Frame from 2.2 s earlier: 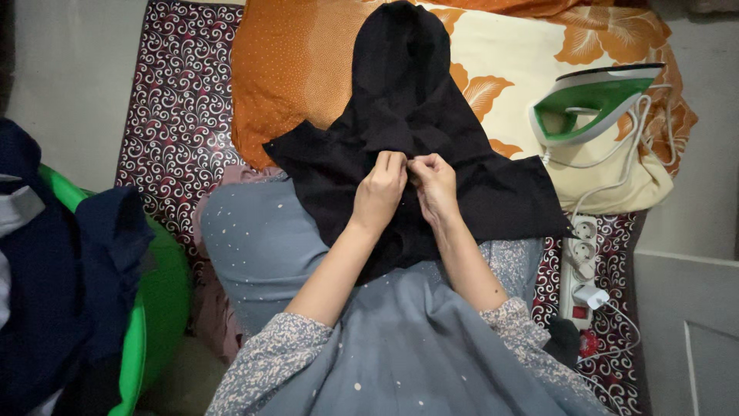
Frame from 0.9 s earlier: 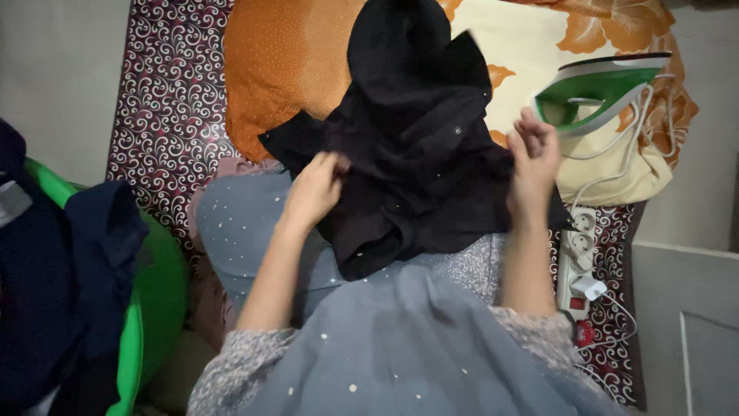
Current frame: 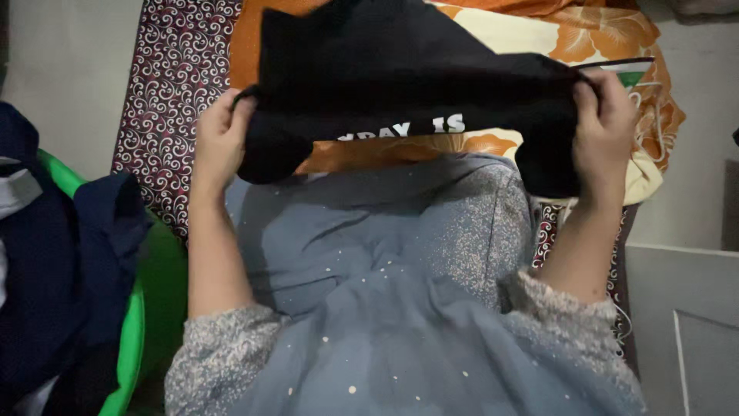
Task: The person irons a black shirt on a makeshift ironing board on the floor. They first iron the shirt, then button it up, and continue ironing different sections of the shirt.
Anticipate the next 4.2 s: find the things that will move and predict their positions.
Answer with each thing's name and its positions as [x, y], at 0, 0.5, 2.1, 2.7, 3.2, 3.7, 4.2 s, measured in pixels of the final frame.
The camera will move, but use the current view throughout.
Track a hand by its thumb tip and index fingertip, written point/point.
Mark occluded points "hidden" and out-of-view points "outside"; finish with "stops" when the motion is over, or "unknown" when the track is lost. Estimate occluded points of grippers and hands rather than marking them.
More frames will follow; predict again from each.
black button-up shirt: [404, 81] [379, 114] outside [387, 29] [395, 26] stops
left hand: [250, 105]/[253, 110] [297, 188]/[281, 172] unknown
right hand: [579, 90]/[574, 89] [445, 128]/[446, 114] outside [446, 150]/[459, 115] [434, 165]/[442, 113] [437, 167]/[441, 113] [558, 139]/[593, 147]

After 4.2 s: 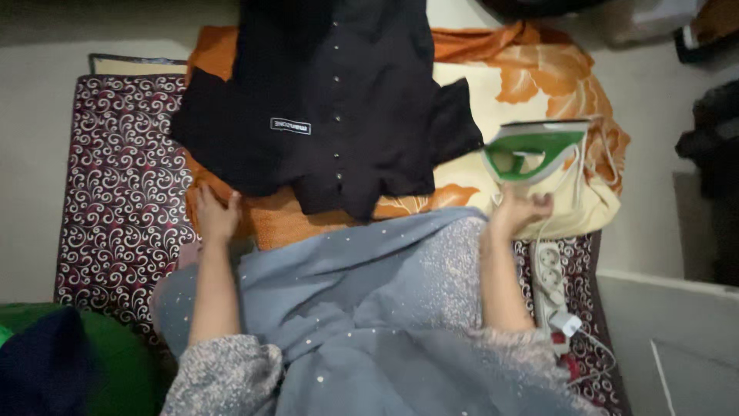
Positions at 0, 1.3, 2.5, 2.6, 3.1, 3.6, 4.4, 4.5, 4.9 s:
black button-up shirt: [337, 98] [330, 103] [347, 56] [339, 81] [334, 94] [337, 98] stops
left hand: [236, 192]/[200, 178] [259, 180]/[265, 183] [178, 47]/[174, 66] [198, 93]/[179, 97] [296, 188]/[279, 186] [310, 182]/[303, 168] [404, 183]/[388, 143] [400, 183]/[384, 146] [383, 200]/[370, 165]
right hand: [505, 186]/[538, 190] [443, 138]/[439, 142] [490, 105]/[513, 86] [461, 151]/[468, 145] [465, 164]/[473, 167] [460, 164]/[476, 166] [415, 137]/[437, 109] [417, 140]/[438, 111] [520, 158]/[550, 157]

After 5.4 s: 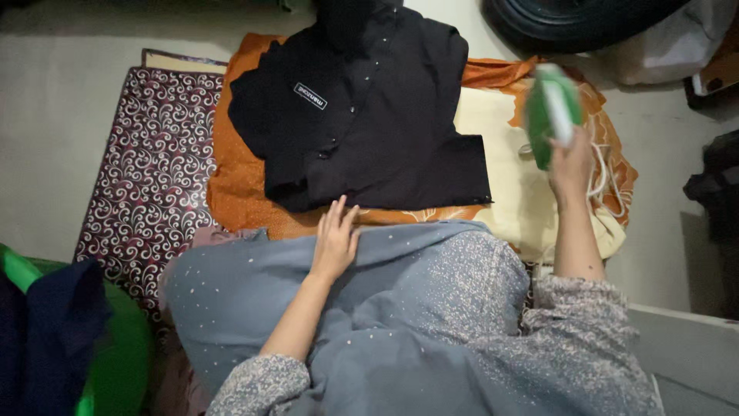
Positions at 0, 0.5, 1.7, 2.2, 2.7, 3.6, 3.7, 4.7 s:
green and white iron: [553, 113] [366, 162] [360, 187] [330, 192] [320, 194] [370, 190] [358, 198] [370, 183]
left hand: [357, 231]/[353, 207] [320, 207]/[310, 181] [301, 207]/[278, 174] [300, 219]/[278, 203] [297, 225]/[289, 222] [287, 214]/[282, 214] [289, 216]/[285, 217] [294, 210]/[293, 191]
right hand: [551, 145]/[575, 127] [353, 153]/[364, 141] [348, 186]/[355, 170] [313, 188]/[325, 174] [309, 191]/[319, 175] [353, 198]/[370, 180] [339, 209]/[355, 187] [355, 190]/[373, 172]

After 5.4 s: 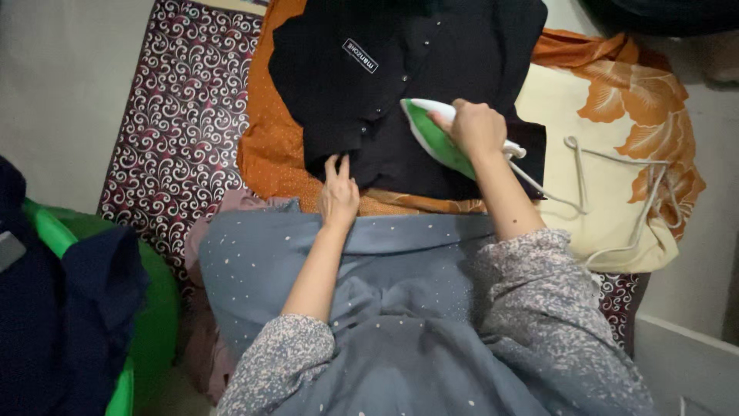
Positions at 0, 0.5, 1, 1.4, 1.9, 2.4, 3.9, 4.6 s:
green and white iron: [450, 136] [417, 141] [455, 112] [457, 84] [419, 147] [420, 162] [497, 133] [504, 154]
left hand: [352, 179]/[346, 155] [353, 180]/[341, 153] [354, 180]/[343, 156] [352, 179]/[341, 152] [351, 175]/[340, 148] [347, 185]/[331, 173] [380, 201]/[366, 160] [371, 202]/[363, 160]
right hand: [428, 117]/[457, 115] [389, 128]/[416, 121] [432, 92]/[462, 91] [443, 55]/[470, 63] [398, 127]/[423, 122] [396, 155]/[417, 140] [477, 129]/[501, 113] [482, 168]/[506, 148]

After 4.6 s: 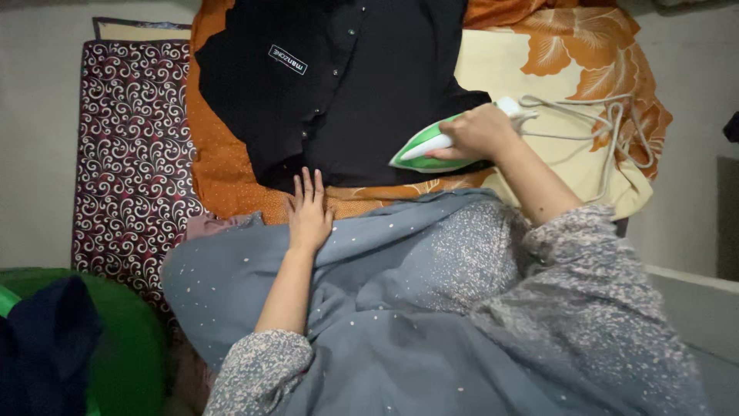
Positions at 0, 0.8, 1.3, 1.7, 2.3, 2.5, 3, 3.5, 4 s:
green and white iron: [448, 141] [477, 130] [387, 163] [400, 117] [383, 146] [359, 138] [386, 170] [370, 161] [360, 159]
left hand: [333, 210]/[316, 171] [328, 214]/[319, 172] [326, 212]/[303, 175] [310, 193]/[291, 187] [306, 200]/[295, 200] [305, 198]/[293, 200] [299, 199]/[289, 201] stops
right hand: [429, 159]/[449, 135] [453, 127]/[485, 116] [367, 181]/[386, 158] [374, 105]/[404, 99] [355, 141]/[379, 125] [327, 126]/[358, 121] [362, 186]/[383, 165] [343, 160]/[367, 145] [342, 170]/[358, 149]

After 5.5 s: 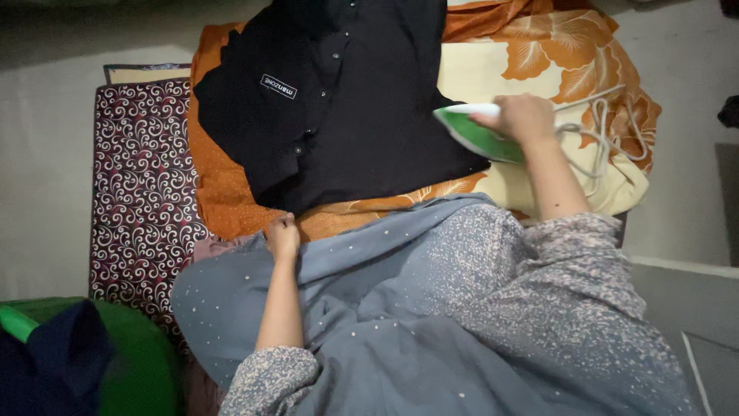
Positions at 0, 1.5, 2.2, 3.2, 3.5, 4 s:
black button-up shirt: [335, 95] [353, 98] [313, 121] [318, 141] [317, 143] [324, 114]
green and white iron: [491, 131] [572, 107] stops
left hand: [290, 213]/[288, 218] [381, 177]/[377, 182] [236, 253]/[234, 234] [211, 241]/[179, 239] [205, 250]/[181, 239] [161, 120]/[167, 117]
right hand: [471, 122]/[499, 111] [555, 136]/[583, 139] [411, 116]/[389, 123] [448, 151]/[457, 135] [482, 132]/[484, 127] [470, 87]/[469, 76]

